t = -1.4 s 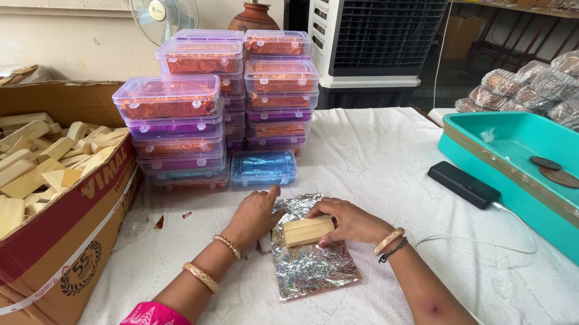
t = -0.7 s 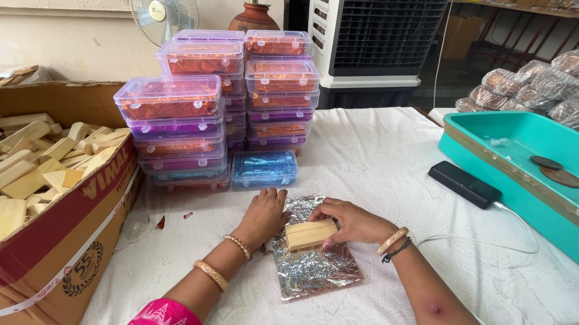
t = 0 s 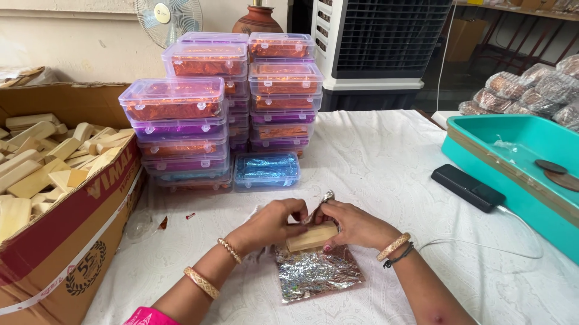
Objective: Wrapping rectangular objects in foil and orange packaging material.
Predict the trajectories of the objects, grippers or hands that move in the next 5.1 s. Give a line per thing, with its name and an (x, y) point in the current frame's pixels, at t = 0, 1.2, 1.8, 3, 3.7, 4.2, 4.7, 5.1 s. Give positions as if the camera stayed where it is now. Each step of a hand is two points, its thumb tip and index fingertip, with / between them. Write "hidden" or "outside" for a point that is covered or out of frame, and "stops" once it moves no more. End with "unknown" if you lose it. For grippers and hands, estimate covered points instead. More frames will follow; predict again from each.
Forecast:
orange and silver foil sheet: (316, 257) (312, 258) (310, 249) (308, 244) (308, 244) (308, 243) (309, 240) (318, 237)
left hand: (306, 232)/(303, 221) (296, 232)/(301, 225) (298, 238)/(296, 228) (298, 227)/(293, 217) (296, 232)/(294, 217) (292, 240)/(295, 223) (283, 243)/(293, 230) (303, 299)/(316, 264)
right hand: (324, 254)/(318, 222) (333, 247)/(334, 231) (329, 232)/(334, 223) (331, 237)/(340, 226) (319, 234)/(319, 219) (320, 240)/(322, 222) (320, 243)/(318, 221) (320, 244)/(315, 222)

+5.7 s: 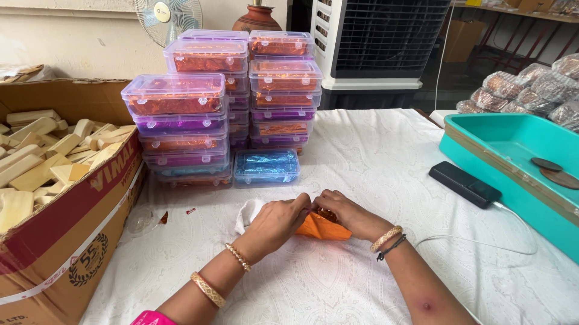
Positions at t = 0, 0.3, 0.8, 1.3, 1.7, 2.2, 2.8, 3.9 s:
orange and silver foil sheet: (320, 227) (318, 225) (313, 220) (310, 221) (308, 222) (307, 221) (312, 225) (311, 224)
left hand: (308, 210)/(302, 209) (304, 206)/(301, 205) (301, 202)/(299, 198) (293, 204)/(290, 200) (289, 201)/(286, 197) (275, 238)/(286, 202) (300, 223)/(302, 210) (301, 230)/(302, 212)
right hand: (327, 217)/(313, 212) (326, 221)/(318, 215) (317, 219)/(322, 216) (318, 215)/(316, 209) (318, 215)/(310, 208) (317, 216)/(309, 213) (318, 216)/(308, 212) (325, 217)/(322, 198)

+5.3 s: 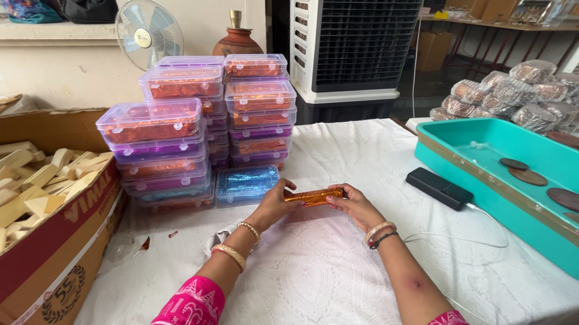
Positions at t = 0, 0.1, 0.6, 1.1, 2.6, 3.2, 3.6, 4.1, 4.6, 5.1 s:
white wiping cloth: (219, 239) (219, 239) (219, 239) (219, 239) (290, 248) (313, 219) (318, 218) (317, 217) (321, 217) (338, 201)
pale wooden block: hidden hidden hidden hidden hidden hidden hidden hidden (44, 141) (105, 136)
left hand: (302, 205)/(295, 190) (305, 207)/(297, 190) (303, 210)/(293, 190) (300, 207)/(295, 195) (310, 219)/(311, 204) (60, 214)/(43, 198) (64, 215)/(49, 219) (63, 204)/(65, 210) (36, 147)/(39, 154) (107, 152)/(92, 131)
right hand: (329, 198)/(327, 190) (329, 200)/(328, 189) (325, 203)/(328, 185) (326, 202)/(327, 187) (293, 241)/(290, 223) (308, 208)/(315, 213) (309, 207)/(320, 214) (307, 206)/(317, 214) (310, 202)/(319, 212) (329, 191)/(331, 183)

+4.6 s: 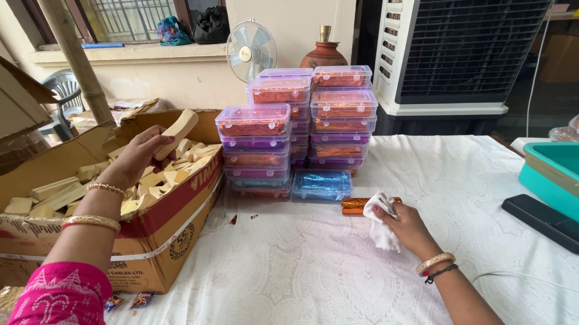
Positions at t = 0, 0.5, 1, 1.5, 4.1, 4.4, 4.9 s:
white wiping cloth: (382, 222) (398, 209) (367, 214) (386, 203) (401, 193) (402, 197) (410, 189)
pale wooden block: (175, 134) (216, 133) (304, 169) (369, 196) (378, 227) stops
pale wooden block: hidden hidden hidden hidden hidden (151, 169) (201, 159)
left hand: (172, 137)/(172, 142) (216, 144)/(208, 128) (361, 211)/(366, 211) (365, 209)/(362, 208) (159, 162)/(145, 156) (142, 143)/(134, 148) (181, 141)/(188, 139)
right hand: (374, 210)/(383, 222) (395, 202)/(399, 194) (362, 220)/(363, 196) (378, 202)/(367, 197) (404, 198)/(407, 198) (401, 191)/(406, 209) (426, 180)/(407, 197)

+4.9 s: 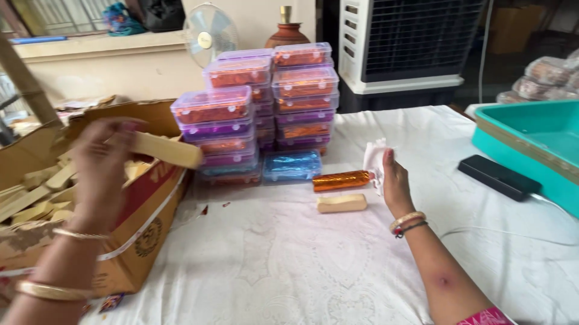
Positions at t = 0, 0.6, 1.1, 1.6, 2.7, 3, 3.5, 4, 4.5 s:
white wiping cloth: (375, 162) (355, 180) (347, 169) (370, 175) (356, 183) (333, 190) (337, 206) (348, 191) (261, 170)
pale wooden block: (341, 203) (341, 203) (341, 203) (341, 203) (339, 194) (327, 196) (330, 193) (333, 191) (351, 193)
pale wooden block: (161, 149) (334, 187) (336, 188) (352, 211) (346, 205) (334, 205) (335, 204) (336, 202) (353, 203)
left hand: (137, 131)/(144, 129) (331, 188)/(331, 175) (338, 186)/(325, 183) (343, 220)/(329, 205) (335, 216)/(325, 197) (334, 215)/(325, 196) (336, 213)/(327, 197) (343, 212)/(332, 177) (267, 168)/(259, 150)
right hand: (388, 152)/(373, 171) (340, 178)/(347, 191) (355, 172)/(357, 188) (371, 171)/(370, 169) (359, 188)/(357, 184) (331, 197)/(331, 194) (327, 203)/(326, 197) (352, 181)/(353, 174) (348, 168)/(343, 169)

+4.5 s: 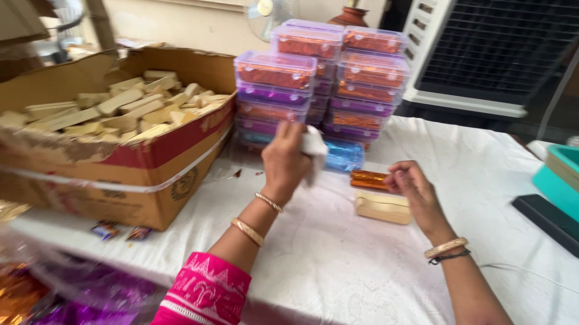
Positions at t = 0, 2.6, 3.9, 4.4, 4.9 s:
white wiping cloth: (313, 152) (238, 195) stops
pale wooden block: (384, 199) (384, 199) (384, 199) (389, 202) (407, 171)
pale wooden block: (383, 210) (383, 210) (383, 210) (387, 210) (399, 180)
orange and silver foil sheet: hidden (92, 243) (351, 208) (339, 218) (346, 224)
left hand: (311, 152)/(310, 131) (41, 237)/(48, 239) (329, 195)/(324, 180) (318, 204)/(317, 182) (329, 217)/(337, 197)

